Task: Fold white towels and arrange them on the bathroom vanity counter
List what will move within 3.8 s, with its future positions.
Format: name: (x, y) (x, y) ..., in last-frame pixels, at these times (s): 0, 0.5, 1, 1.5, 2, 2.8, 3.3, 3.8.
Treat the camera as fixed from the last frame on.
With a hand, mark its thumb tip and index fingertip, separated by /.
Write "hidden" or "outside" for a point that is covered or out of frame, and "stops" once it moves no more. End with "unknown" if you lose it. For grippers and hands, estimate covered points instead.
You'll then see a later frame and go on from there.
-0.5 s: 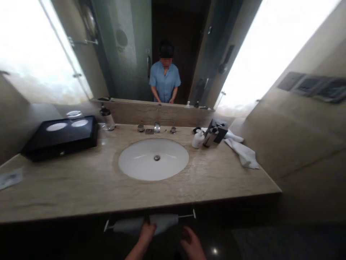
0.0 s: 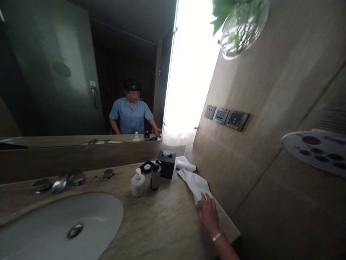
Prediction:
white hand towel: (197, 186) (194, 182) (165, 225) (162, 221) (162, 226) (153, 222) (160, 222) (159, 218)
right hand: (205, 211)/(202, 196) (196, 171)/(200, 178) (189, 200)/(194, 207) (191, 228)/(188, 231) (187, 211)/(186, 208) (164, 228)/(161, 223) (187, 235)/(179, 236) (174, 220)/(173, 224)

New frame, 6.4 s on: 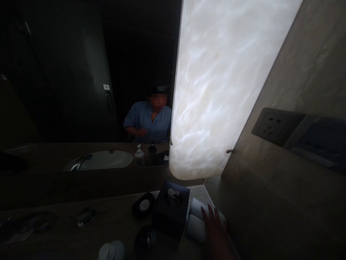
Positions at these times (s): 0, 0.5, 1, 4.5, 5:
white hand towel: (201, 230) hidden hidden (212, 234) (212, 234)
black tissue box: (171, 209) (176, 211) (180, 213) (178, 203) (178, 203)

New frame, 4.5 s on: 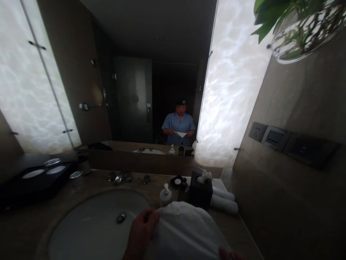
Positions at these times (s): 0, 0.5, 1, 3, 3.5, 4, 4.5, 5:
white paper tissue: hidden hidden (193, 193) (207, 169) (209, 171) (204, 175) (204, 172) (202, 179)

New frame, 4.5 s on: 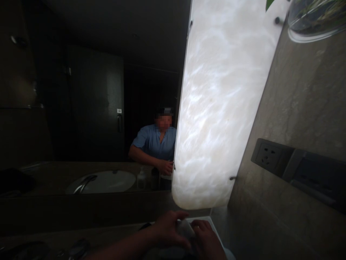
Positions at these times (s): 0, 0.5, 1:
white paper tissue: (187, 231) (183, 247) (183, 245)
left hand: (187, 237)/(187, 224) (180, 252)/(183, 247) unknown
right hand: (195, 241)/(188, 235) (192, 248)/(183, 243) (186, 252)/(183, 238)

